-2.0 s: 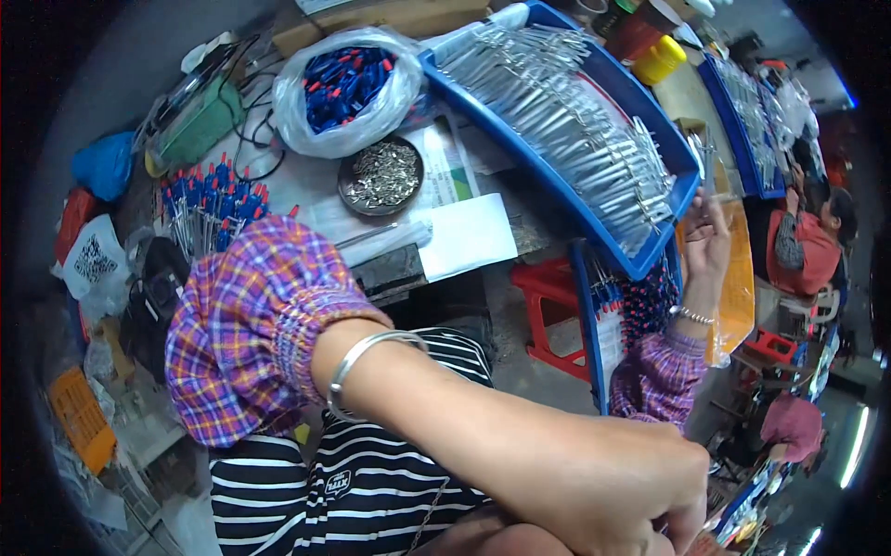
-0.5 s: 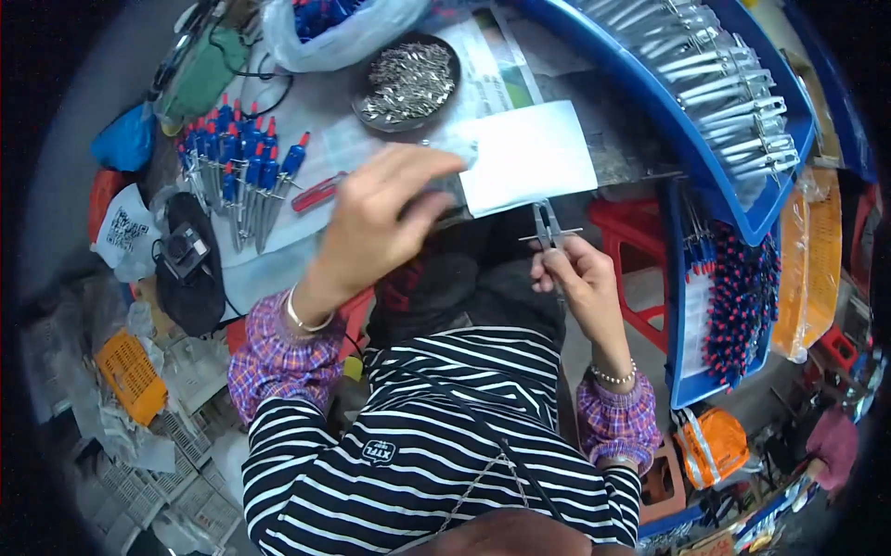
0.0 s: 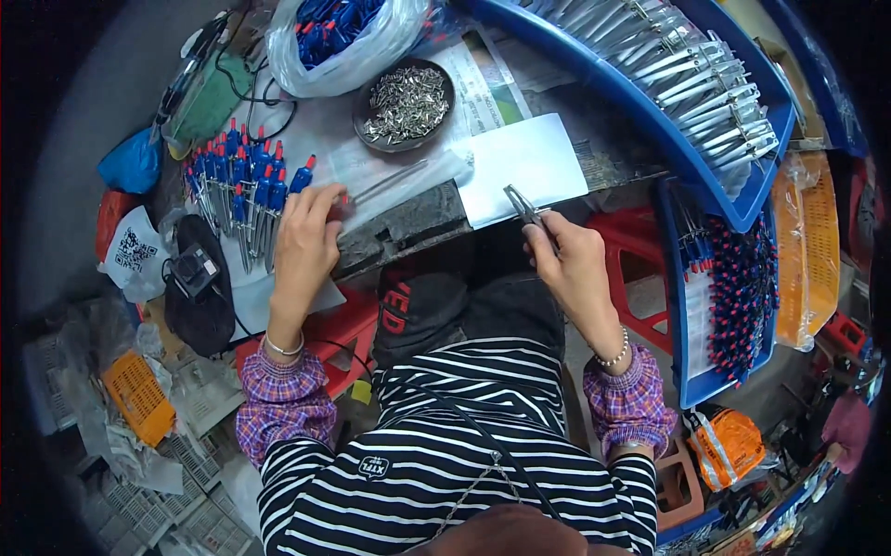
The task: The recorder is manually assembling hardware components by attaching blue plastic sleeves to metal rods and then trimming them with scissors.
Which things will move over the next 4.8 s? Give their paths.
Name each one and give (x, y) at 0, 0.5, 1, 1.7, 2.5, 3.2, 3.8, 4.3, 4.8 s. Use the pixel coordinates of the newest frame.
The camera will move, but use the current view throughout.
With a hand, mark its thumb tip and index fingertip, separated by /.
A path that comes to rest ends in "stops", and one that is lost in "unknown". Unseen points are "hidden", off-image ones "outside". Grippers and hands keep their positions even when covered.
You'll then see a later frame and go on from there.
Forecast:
red-handled screwdriver: (365, 193) (396, 124) (476, 91) (431, 135) (460, 151) (493, 189) (454, 152) (321, 238) (541, 148)
metal compass body: (533, 220) (518, 224) (519, 234) (505, 234) (515, 239) (513, 247) (512, 230) (510, 233) (531, 234)
left hand: (330, 225)/(339, 192) (435, 167)/(438, 146) (489, 123)/(493, 112) (490, 186)/(489, 172) (483, 192)/(485, 182) (499, 230)/(495, 218) (486, 187)/(491, 172) (489, 212)/(494, 197) (512, 154)/(532, 140)
right hand: (531, 228)/(533, 230) (522, 239)/(528, 236) (522, 247)/(530, 249) (513, 252)/(518, 247) (516, 253)/(496, 255) (513, 258)/(495, 262) (518, 250)/(526, 246) (524, 258)/(525, 256) (535, 249)/(538, 248)

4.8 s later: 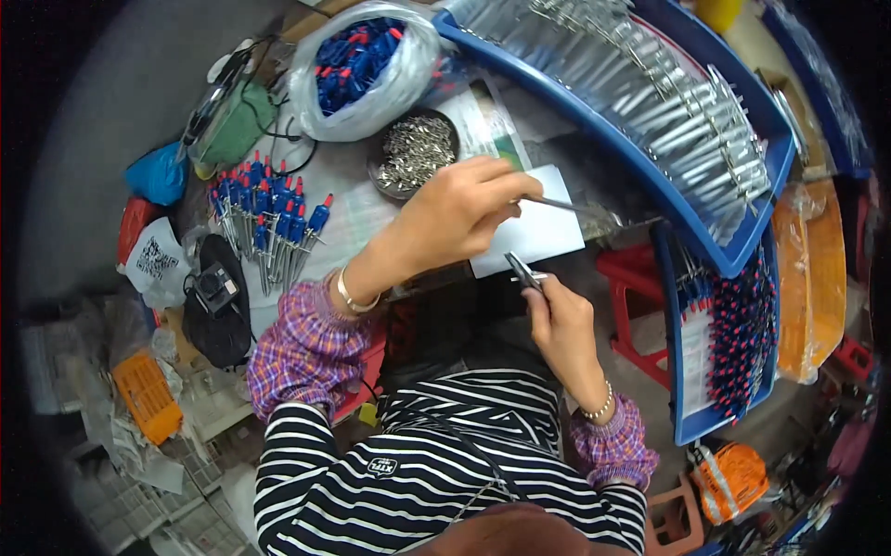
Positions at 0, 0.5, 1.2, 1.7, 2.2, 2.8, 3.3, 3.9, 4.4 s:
red-handled screwdriver: (536, 199) (540, 145) stops
metal compass body: (528, 278) (519, 279) (420, 103) (465, 263) (465, 320) (450, 209) (450, 91) (496, 140) (531, 295)
left hand: (509, 205)/(527, 192) (412, 131)/(434, 111) (358, 158)/(366, 130) (423, 260)/(433, 238) (436, 286)/(455, 286) (331, 125)/(336, 103) (333, 102)/(338, 79) (348, 89)/(348, 70) (382, 131)/(398, 106)
right hand: (530, 292)/(534, 291) (524, 290)/(521, 285) (434, 114)/(446, 107) (488, 278)/(479, 254) (478, 335)/(458, 337) (473, 220)/(471, 212) (458, 102)/(458, 89) (507, 160)/(503, 173) (530, 306)/(531, 319)

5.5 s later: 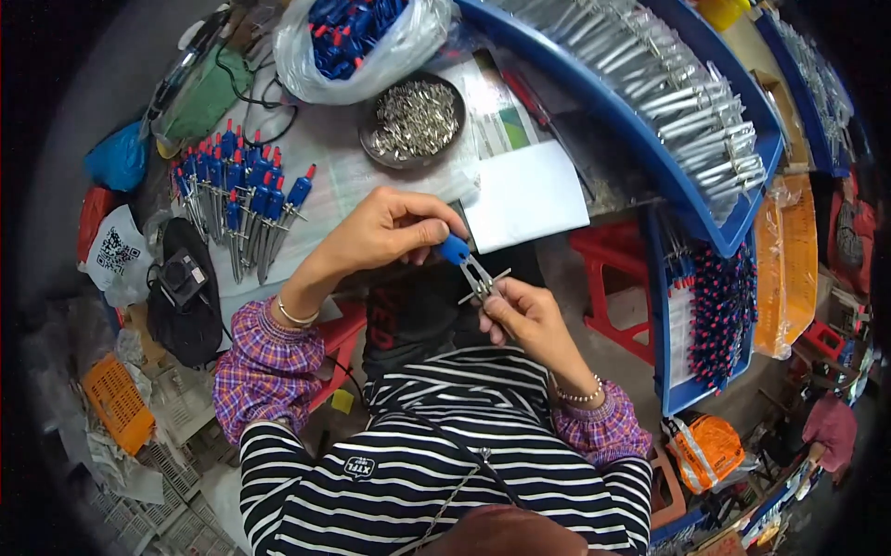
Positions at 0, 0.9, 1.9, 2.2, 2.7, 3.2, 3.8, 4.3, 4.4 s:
metal compass body: (483, 288) (492, 304) (471, 314) stops
blue plastic sleeve with red tip: (454, 250) (469, 287) (452, 300) (455, 301) (454, 296) (454, 306) stops
left hand: (447, 233)/(461, 236) (454, 299)/(475, 275) (446, 315)/(459, 290) (451, 317)/(459, 292) (448, 310)/(457, 287) (451, 321)/(454, 300) (452, 317)/(453, 294) stops
right hand: (486, 300)/(477, 308) (495, 311)/(493, 324) (472, 318)/(470, 333) (472, 318)/(468, 334) (472, 315)/(465, 330) (473, 325)/(465, 340) (473, 325)/(467, 341) (471, 322)/(464, 335) (472, 321)/(464, 332)

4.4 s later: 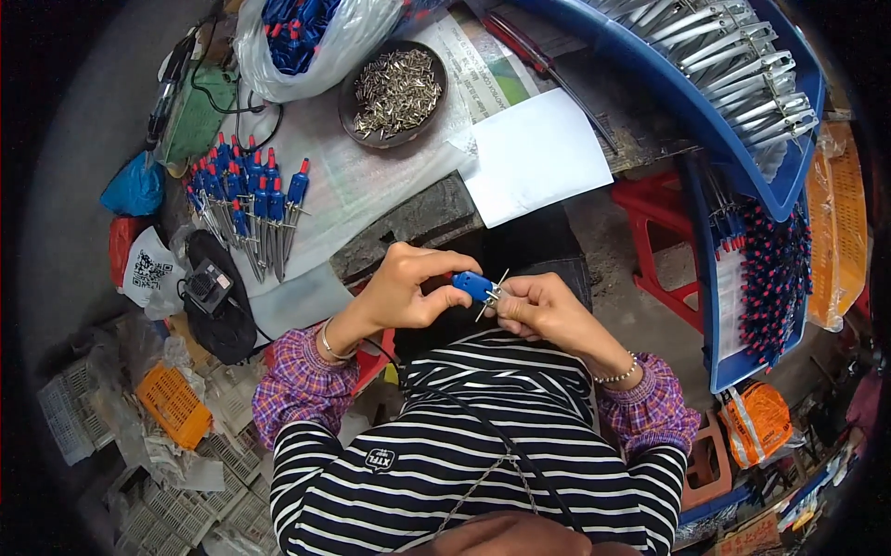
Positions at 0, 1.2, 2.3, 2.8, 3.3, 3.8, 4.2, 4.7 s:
metal compass body: (494, 296) (495, 301) (495, 299) (504, 303) (513, 285) (517, 272) (512, 276) (512, 278)
blue plastic sleeve with red tip: (473, 285) (472, 289) (472, 288) (483, 284) (497, 262) (504, 248) (501, 250) (499, 255)
left hand: (469, 298)/(473, 271) (469, 306)/(474, 276) (469, 301)/(474, 271) (408, 103)/(409, 79) (390, 95)/(393, 82) (484, 255)/(488, 241) (484, 258)/(487, 245) (481, 265)/(480, 251)
right hand: (494, 302)/(488, 314) (497, 309)/(497, 323) (498, 309)/(494, 320) (505, 312)/(501, 320) (512, 295)/(509, 309) (514, 285)/(509, 293) (511, 293)/(504, 295) (511, 298)/(506, 284)

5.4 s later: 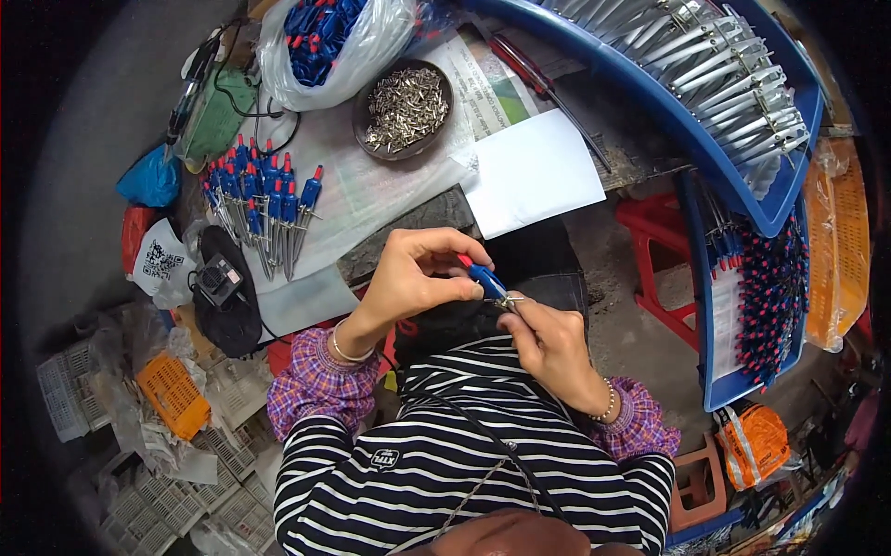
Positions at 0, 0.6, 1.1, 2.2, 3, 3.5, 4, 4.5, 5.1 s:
red-handled screwdriver: (548, 92) (548, 92) (548, 92) (548, 92) (548, 92) (548, 92) (548, 92) (533, 93) (374, 253)
metal compass body: (507, 302) (528, 283) (523, 285) (516, 285) (514, 289) (514, 292) (525, 279) (532, 240) (524, 235)
blue plastic sleeve with red tip: (486, 279) (513, 254) (509, 259) (504, 257) (504, 260) (499, 263) (512, 251) (522, 211) (514, 207)
left hand: (477, 291)/(484, 262) (383, 132)/(382, 106) (389, 126)/(392, 115) (466, 247)/(473, 240) (486, 267)/(486, 258) (497, 284)/(505, 242) (477, 228)/(491, 171) (494, 77)/(530, 63) (491, 238)/(493, 233)
right hand: (510, 314)/(504, 297) (524, 297)/(516, 309) (519, 298)/(514, 310) (515, 300)/(501, 294) (512, 307)/(503, 310) (514, 310)/(505, 307) (529, 295)/(515, 296) (533, 256)/(517, 253) (521, 248)/(508, 257)

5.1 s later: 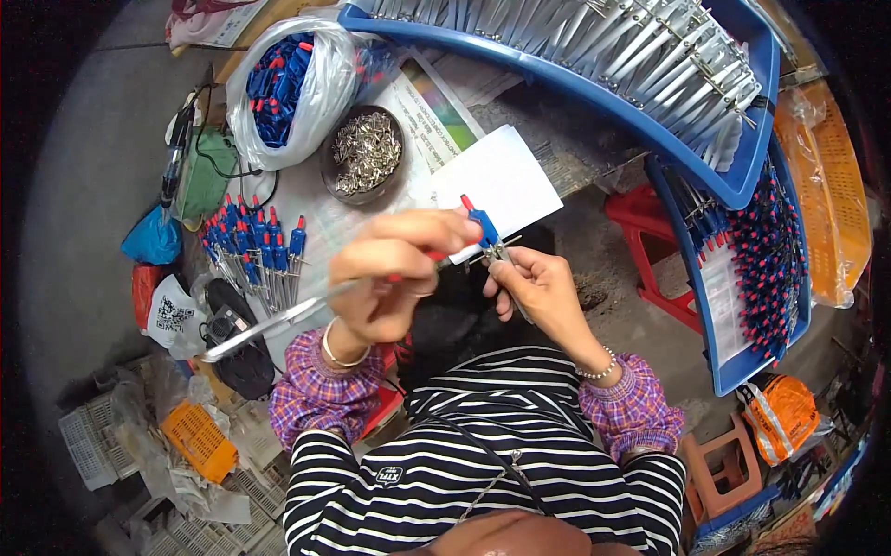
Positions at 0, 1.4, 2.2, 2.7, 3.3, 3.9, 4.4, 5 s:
red-handled screwdriver: (331, 296) (466, 157) (471, 78) stops
metal compass body: (497, 252) (495, 259) (449, 292) (290, 257) (297, 258) stops
blue plastic sleeve with red tip: (483, 227) (481, 232) (430, 257) (293, 236) stops
metal compass body: hidden hidden hidden hidden hidden (714, 16) (694, 13) (689, 7)
left hand: (442, 265)/(434, 263) (452, 156)/(474, 138) (419, 286)/(426, 259) (285, 239)/(279, 216) (270, 165)/(279, 148) (272, 195)/(284, 171) (273, 189)/(277, 172) (276, 194)/(279, 180)
right hand: (493, 266)/(484, 276) (497, 276)/(484, 275) (473, 307)/(462, 286) (470, 312)/(461, 299) (378, 88)/(341, 85) (381, 94)/(354, 81) (712, 20)/(714, 15) (701, 22)/(708, 27)

